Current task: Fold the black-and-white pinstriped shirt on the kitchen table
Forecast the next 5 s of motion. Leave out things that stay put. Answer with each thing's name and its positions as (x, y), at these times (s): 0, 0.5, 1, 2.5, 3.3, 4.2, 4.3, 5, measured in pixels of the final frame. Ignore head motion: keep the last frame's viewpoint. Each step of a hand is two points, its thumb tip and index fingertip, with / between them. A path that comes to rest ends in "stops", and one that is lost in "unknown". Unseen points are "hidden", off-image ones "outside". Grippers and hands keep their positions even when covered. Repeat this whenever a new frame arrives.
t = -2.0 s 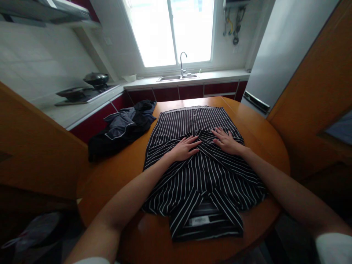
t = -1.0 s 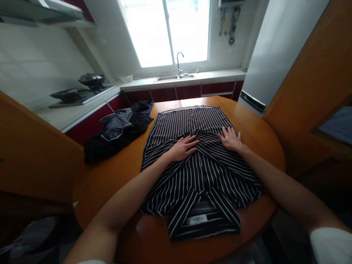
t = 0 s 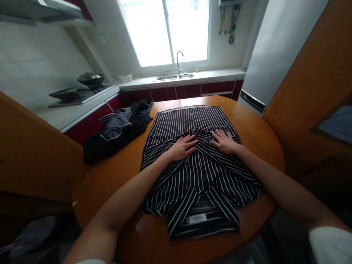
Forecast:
right hand: (210, 141)/(212, 132) (210, 141)/(212, 131) (214, 144)/(212, 135) (204, 148)/(201, 138) (206, 146)/(204, 137) unknown

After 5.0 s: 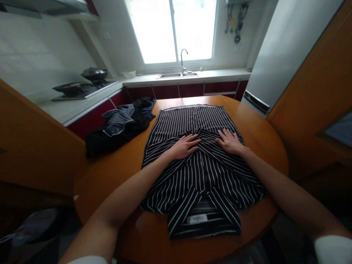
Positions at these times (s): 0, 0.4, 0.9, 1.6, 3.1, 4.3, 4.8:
right hand: (216, 139)/(219, 131) (221, 132)/(225, 126) (223, 131)/(227, 125) (213, 145)/(210, 136) (221, 136)/(224, 129) (217, 139)/(217, 131) (217, 139)/(217, 131)

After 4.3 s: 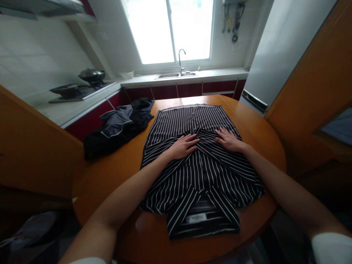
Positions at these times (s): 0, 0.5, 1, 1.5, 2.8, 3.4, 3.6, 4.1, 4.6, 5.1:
black-and-white pinstriped shirt: (198, 164) (198, 164) (198, 164) (198, 164) (198, 164) (197, 161) (197, 161) (197, 156) (198, 155) (196, 153)
right hand: (215, 138)/(215, 130) (215, 138)/(215, 131) (217, 137)/(217, 130) (221, 131)/(226, 124) (224, 203)/(209, 180) (234, 220)/(216, 207) (234, 217)/(220, 209) (228, 180)/(221, 171) (229, 176)/(223, 171) (223, 210)/(209, 195)

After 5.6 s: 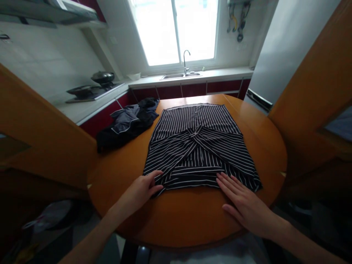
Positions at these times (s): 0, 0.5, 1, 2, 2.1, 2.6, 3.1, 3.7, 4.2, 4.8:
black-and-white pinstriped shirt: (199, 149) (199, 149) (197, 149) (199, 150) (198, 149) (197, 148) (197, 148) (197, 154) (195, 144) (194, 140)
left hand: (163, 184)/(164, 175) (193, 193)/(200, 172) (188, 199)/(194, 174) (160, 192)/(171, 178) (172, 199)/(182, 182) (176, 191)/(186, 179) (171, 182)/(186, 176) (173, 196)/(188, 192) (172, 161)/(179, 160) (170, 141)/(174, 144)
right hand: (224, 203)/(215, 180) (206, 191)/(199, 171) (214, 191)/(211, 169) (225, 188)/(217, 169) (219, 189)/(211, 171) (221, 185)/(209, 173) (230, 179)/(217, 176) (241, 193)/(227, 194) (223, 155)/(225, 158) (212, 141)/(214, 143)

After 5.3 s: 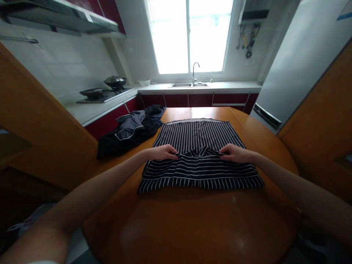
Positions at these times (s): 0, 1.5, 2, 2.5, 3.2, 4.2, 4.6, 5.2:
black-and-white pinstriped shirt: (199, 155) (197, 148) stops
left hand: (180, 159)/(176, 163) (166, 139)/(164, 142) (165, 139)/(163, 142) (196, 154)/(198, 144) (169, 143)/(166, 139) (165, 139)/(164, 136) (192, 152)/(193, 144) (192, 153)/(193, 146)
right hand: (219, 159)/(223, 162) (230, 138)/(230, 139) (228, 136)/(227, 137) (203, 148)/(200, 139) (221, 142)/(223, 138) (230, 139)/(233, 139) (222, 140)/(219, 137) (227, 136)/(226, 136)

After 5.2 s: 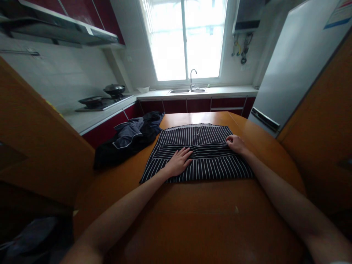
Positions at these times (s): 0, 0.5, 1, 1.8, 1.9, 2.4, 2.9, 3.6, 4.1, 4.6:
black-and-white pinstriped shirt: (197, 153) (197, 153) (196, 153) (196, 153) (198, 151) (197, 152) (196, 154) (197, 154) (197, 155) (198, 164)
left hand: (192, 160)/(193, 152) (192, 159)/(193, 152) (190, 158)/(188, 149) (188, 156)/(188, 147) (196, 165)/(198, 155) (198, 171)/(197, 157) (158, 178)/(159, 165) (143, 181)/(154, 176) (143, 179)/(154, 174) (133, 197)/(147, 190)
right hand: (227, 141)/(225, 141) (222, 144)/(223, 146) (203, 153)/(200, 145) (220, 144)/(221, 137) (206, 155)/(204, 145) (212, 167)/(213, 155) (236, 171)/(232, 158) (251, 175)/(238, 167) (258, 174)/(244, 168) (270, 188)/(255, 180)

